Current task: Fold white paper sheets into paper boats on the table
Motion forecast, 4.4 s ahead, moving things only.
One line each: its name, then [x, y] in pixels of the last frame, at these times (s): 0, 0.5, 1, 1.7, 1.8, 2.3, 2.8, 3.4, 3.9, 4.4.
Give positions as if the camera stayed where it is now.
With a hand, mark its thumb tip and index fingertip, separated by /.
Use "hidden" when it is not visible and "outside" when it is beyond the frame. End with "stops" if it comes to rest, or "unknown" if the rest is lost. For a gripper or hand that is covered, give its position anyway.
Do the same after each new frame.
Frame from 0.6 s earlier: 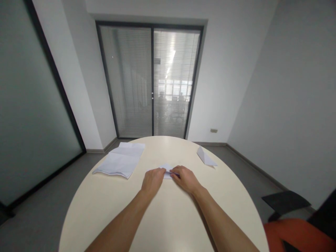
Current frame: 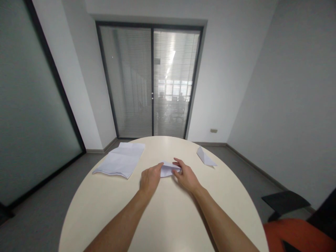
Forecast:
folded white paper: [167, 169] [168, 167] [168, 164] [167, 172] [167, 174] [168, 176] [172, 174] [167, 169] [167, 166] [168, 169]
right hand: [175, 170]/[174, 159] [176, 167]/[174, 157] [179, 163]/[176, 157] [177, 164]/[174, 162] [177, 164]/[173, 162] [175, 167]/[174, 164] [178, 163]/[177, 161] [168, 183]/[166, 165] [175, 172]/[169, 164] [173, 177]/[167, 165]

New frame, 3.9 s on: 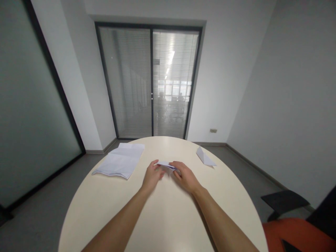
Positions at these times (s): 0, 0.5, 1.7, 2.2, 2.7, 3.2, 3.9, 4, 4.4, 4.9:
folded white paper: [166, 167] [167, 169] [167, 173] [170, 175] [172, 177] stops
left hand: [162, 167]/[159, 161] [161, 169]/[164, 167] [170, 182]/[171, 174] [173, 187]/[176, 179] [173, 184]/[177, 184] [170, 180]/[170, 175] [171, 183]/[169, 174] [173, 184]/[170, 174] [173, 188]/[173, 175] [172, 188]/[173, 175]
right hand: [175, 172]/[169, 164] [172, 178]/[167, 166] [171, 173]/[168, 173] [176, 174]/[171, 168] [175, 174]/[170, 170] stops

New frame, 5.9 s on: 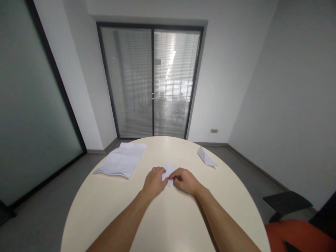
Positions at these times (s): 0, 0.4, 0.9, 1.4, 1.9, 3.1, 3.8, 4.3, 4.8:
left hand: [167, 177]/[166, 172] [166, 176]/[167, 173] [169, 174]/[169, 173] [165, 173]/[168, 171] [162, 171]/[164, 169] [166, 176]/[170, 172] [166, 176]/[167, 173] [168, 178]/[169, 172] [169, 180]/[170, 173]
right hand: [177, 179]/[169, 179] [171, 188]/[168, 176] [173, 174]/[172, 178] [176, 170]/[172, 172] [178, 170]/[174, 168] [175, 175]/[169, 170] [169, 178]/[166, 170] [173, 175]/[174, 166] [176, 173]/[179, 165]

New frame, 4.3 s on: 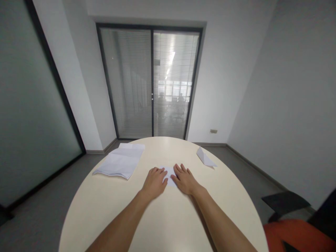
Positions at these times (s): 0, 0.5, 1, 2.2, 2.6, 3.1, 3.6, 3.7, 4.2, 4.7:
folded white paper: [169, 175] [171, 176] [172, 177] [173, 185] [172, 182] [169, 169] [173, 164] [173, 163] [169, 172] [171, 174]
left hand: [167, 178]/[168, 173] [168, 181]/[169, 174] [168, 182]/[170, 174] [169, 183]/[171, 173] [167, 177]/[167, 172] [161, 167]/[161, 167] [163, 166]/[162, 165] [163, 166]/[162, 164] [158, 174]/[162, 173] [161, 177]/[167, 175]
right hand: [172, 176]/[173, 167] [175, 173]/[178, 166] [178, 171]/[178, 170] [173, 171]/[178, 177] [172, 169]/[173, 169] [176, 167]/[185, 155] [174, 170]/[174, 163] [176, 168]/[175, 165] [182, 175]/[172, 170] [183, 176]/[173, 171]

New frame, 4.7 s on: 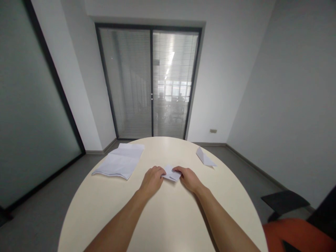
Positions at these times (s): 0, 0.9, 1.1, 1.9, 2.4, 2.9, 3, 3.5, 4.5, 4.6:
left hand: [161, 177]/[167, 175] [160, 171]/[161, 175] [160, 172]/[159, 176] [160, 173]/[159, 171] [162, 176]/[168, 174] [165, 176]/[169, 174] [165, 177]/[169, 173] [167, 178]/[169, 176] [165, 178]/[168, 172] [165, 177]/[168, 173]
right hand: [182, 176]/[172, 171] [177, 170]/[177, 174] [177, 169]/[179, 175] [177, 171]/[176, 172] [172, 176]/[166, 171] [170, 178]/[166, 171] [170, 179]/[165, 171] [171, 178]/[167, 170] [170, 178]/[167, 172] [172, 177]/[168, 173]

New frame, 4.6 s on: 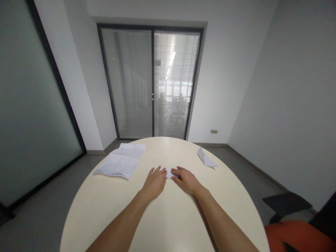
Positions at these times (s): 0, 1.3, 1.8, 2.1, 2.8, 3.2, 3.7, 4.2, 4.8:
left hand: [166, 177]/[169, 173] [159, 174]/[165, 169] [161, 173]/[164, 166] [163, 174]/[165, 164] [163, 173]/[164, 173] [166, 177]/[169, 173] [168, 180]/[170, 173] [168, 180]/[171, 175] [166, 178]/[168, 174]
right hand: [172, 177]/[169, 173] [175, 171]/[173, 169] [176, 169]/[173, 165] [176, 170]/[172, 165] [172, 180]/[167, 176] [170, 180]/[167, 172] [171, 185]/[167, 171] [171, 188]/[168, 171] [170, 181]/[168, 171]

